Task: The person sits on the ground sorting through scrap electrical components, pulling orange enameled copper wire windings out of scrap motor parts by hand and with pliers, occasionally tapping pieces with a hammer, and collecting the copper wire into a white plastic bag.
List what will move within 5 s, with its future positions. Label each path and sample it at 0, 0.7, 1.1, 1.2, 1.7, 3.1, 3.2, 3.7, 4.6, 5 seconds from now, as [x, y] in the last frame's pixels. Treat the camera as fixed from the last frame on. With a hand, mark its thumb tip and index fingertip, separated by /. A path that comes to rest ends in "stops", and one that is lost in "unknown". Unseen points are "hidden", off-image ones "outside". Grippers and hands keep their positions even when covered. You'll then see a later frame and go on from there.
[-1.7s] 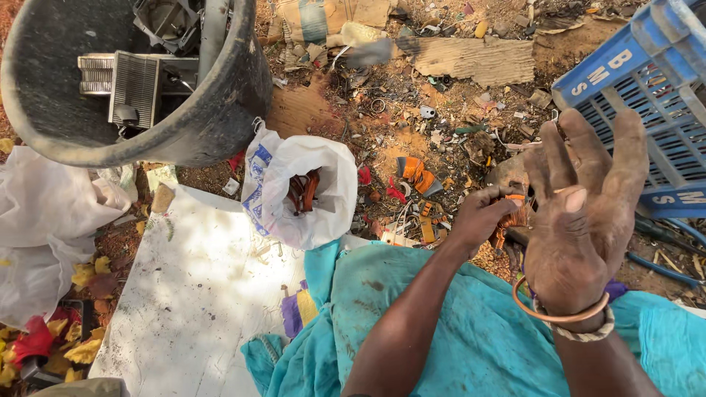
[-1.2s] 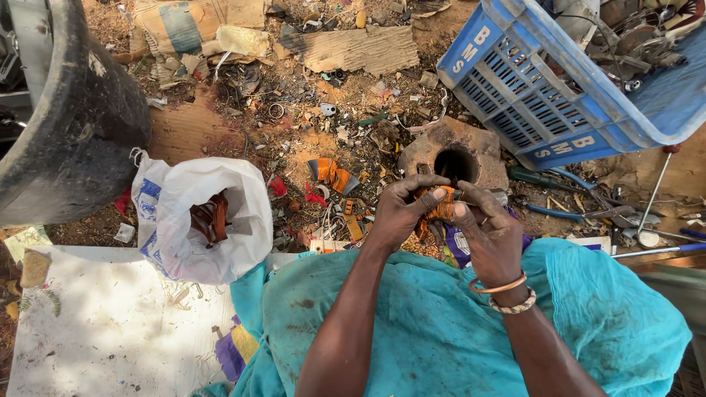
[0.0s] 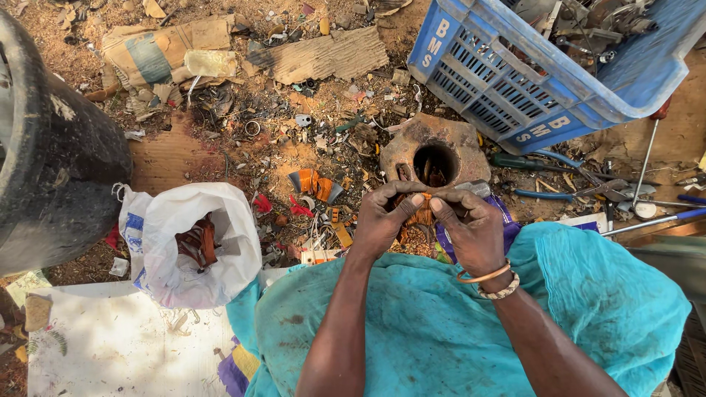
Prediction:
orange copper wire coil on a gray core: [420, 212] [414, 201] [435, 209] [436, 207] [399, 188] [405, 208] [402, 209] [403, 204] [438, 235] [438, 237]
steel hammer: [483, 221] [483, 221] [483, 221] [483, 221] [483, 238] [459, 237] [446, 239] [475, 243] [475, 249] [475, 249]
left hand: [422, 199]/[423, 191] [426, 205]/[414, 188] [426, 207]/[412, 213] [426, 206]/[417, 205] [402, 193]/[387, 182] [399, 208]/[393, 197] [398, 207]/[392, 194] [398, 204]/[391, 189] [438, 222]/[444, 216] [439, 221]/[438, 208]
right hand: [435, 206]/[434, 196] [443, 202]/[443, 195] [441, 215]/[443, 197] [444, 212]/[449, 195] [468, 226]/[488, 204] [450, 240]/[443, 228] [441, 237]/[439, 225] [469, 234]/[462, 239] [459, 221]/[458, 206] [455, 223]/[454, 209]

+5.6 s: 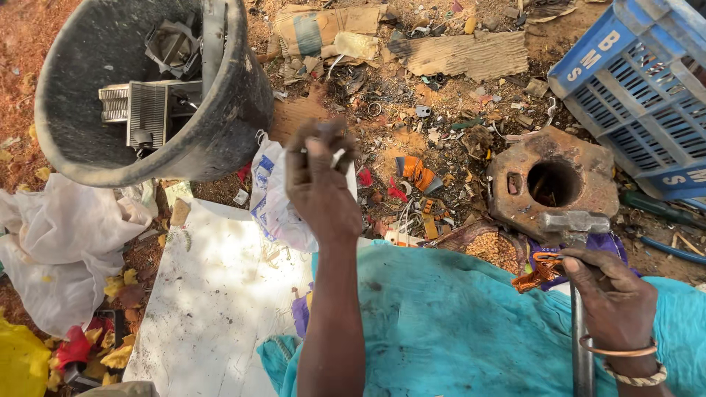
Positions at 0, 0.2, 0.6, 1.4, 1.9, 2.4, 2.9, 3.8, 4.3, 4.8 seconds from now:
orange copper wire coil on a gray core: [539, 271] [526, 268] [517, 240] [545, 229] [577, 229] [570, 215] [568, 219] [571, 222] [564, 216] [574, 220]
left hand: [336, 154]/[336, 142] [407, 186]/[402, 163] [540, 255]/[534, 222] [545, 244]/[545, 201] [572, 225]/[571, 210] [562, 224]/[562, 202] [564, 212]/[564, 201] [556, 215]/[548, 211] [554, 218]/[544, 209] [543, 211]/[541, 208]
right hand: [565, 262]/[568, 251] [557, 260]/[564, 246] [559, 319]/[591, 288] [575, 238]/[590, 202] [594, 226]/[592, 209] [567, 226]/[572, 205] [580, 221]/[580, 205] [570, 231]/[576, 209] [573, 227]/[578, 205] [577, 223]/[582, 208]

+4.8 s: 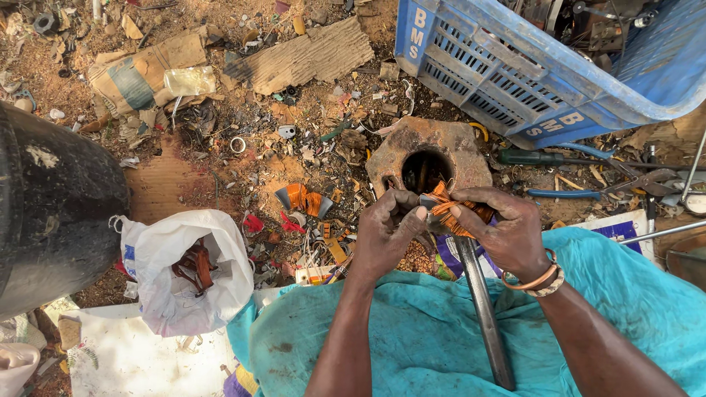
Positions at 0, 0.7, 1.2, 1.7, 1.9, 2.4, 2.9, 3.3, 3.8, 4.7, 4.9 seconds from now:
orange copper wire coil on a gray core: [452, 212] [456, 212] [453, 210] [454, 212] [457, 216] [451, 214] [452, 209] [453, 218] [447, 215] [427, 202] [418, 199]
left hand: [421, 213]/[420, 208] [428, 202]/[432, 190] [422, 199]/[433, 193] [432, 204]/[428, 200] [429, 204]/[430, 195] [426, 208]/[430, 202] [426, 202]/[431, 191] [430, 217]/[433, 193] [422, 202]/[412, 194] [421, 202]/[419, 187] [405, 195]/[409, 195]
right hand: [456, 213]/[457, 195] [463, 206]/[458, 193] [457, 209]/[458, 194] [460, 208]/[460, 196] [462, 206]/[460, 196] [455, 210]/[453, 198] [452, 212]/[455, 197] [454, 211]/[452, 198] [454, 212]/[453, 199] [448, 224]/[450, 186] [452, 213]/[447, 194]

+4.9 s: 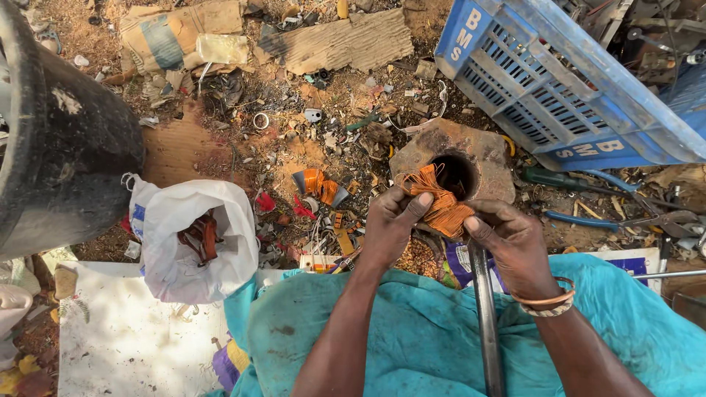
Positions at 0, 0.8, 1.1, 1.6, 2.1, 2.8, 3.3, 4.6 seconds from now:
orange copper wire coil on a gray core: [438, 203] [433, 210] [449, 221] [459, 221] [465, 220] [476, 225] [469, 222] [461, 235]
left hand: [426, 197]/[428, 198] [424, 206]/[427, 186] [442, 229]/[446, 205] [451, 240]/[451, 210] [453, 230]/[454, 213] [459, 243]/[457, 221] [457, 233]/[449, 218] [446, 241]/[456, 210]
right hand: [471, 223]/[467, 202] [461, 240]/[463, 219] [478, 232]/[473, 206] [478, 225]/[485, 204] [463, 231]/[472, 203] [463, 232]/[466, 213] [459, 228]/[457, 213] [473, 228]/[466, 216]

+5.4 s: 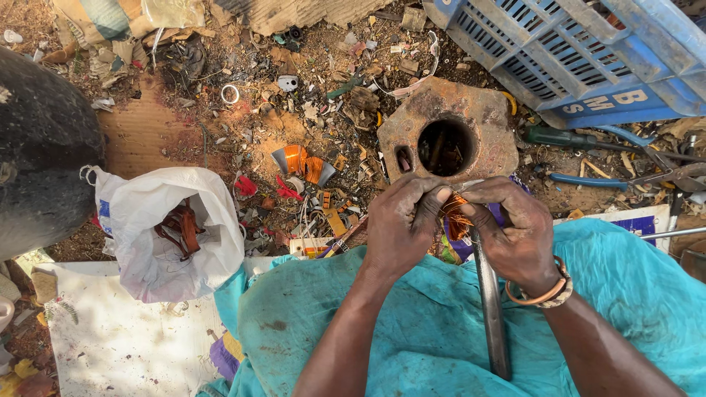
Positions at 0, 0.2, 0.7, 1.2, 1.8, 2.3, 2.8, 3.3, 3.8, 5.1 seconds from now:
orange copper wire coil on a gray core: [456, 213] [441, 207] [444, 207] [431, 196] [439, 190] [452, 199] [451, 200] [449, 182] [470, 198] [440, 206]
left hand: [444, 191]/[441, 182] [421, 178]/[423, 175] [434, 183]/[433, 179] [398, 172]/[403, 170] [432, 196]/[438, 178] [430, 213]/[447, 199] [435, 205]/[433, 197] [169, 253]/[143, 226] [449, 213]/[442, 185] [425, 204]/[415, 163]
right hand: [462, 208]/[469, 197] [456, 217]/[460, 214] [449, 216]/[458, 202] [445, 224]/[458, 216] [460, 210]/[468, 200] [467, 215]/[470, 206] [463, 215]/[463, 205] [474, 195]/[484, 189] [502, 186]/[509, 164] [464, 210]/[462, 186]

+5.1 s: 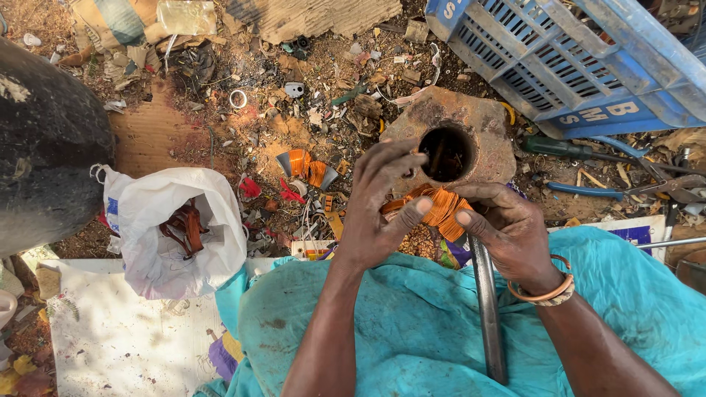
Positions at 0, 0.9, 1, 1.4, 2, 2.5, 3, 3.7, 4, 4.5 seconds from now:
orange copper wire coil on a gray core: [439, 210] [449, 213] [450, 218] [457, 211] [453, 220] [454, 212] [436, 208] [431, 200] [430, 194] [421, 185]
left hand: [425, 207]/[416, 167] [443, 213]/[446, 182] [446, 213]/[448, 192] [432, 215]/[429, 205] [443, 219]/[439, 206] [201, 200]/[179, 157] [435, 209]/[432, 194] [424, 185]/[420, 182] [421, 184]/[413, 173] [419, 188]/[409, 169]
right hand: [463, 215]/[461, 191] [469, 219]/[462, 193] [461, 222]/[462, 200] [490, 206]/[499, 191] [469, 216]/[473, 199] [476, 204]/[479, 194] [449, 222]/[452, 189] [446, 216]/[446, 197] [442, 219]/[433, 212] [451, 206]/[455, 187]

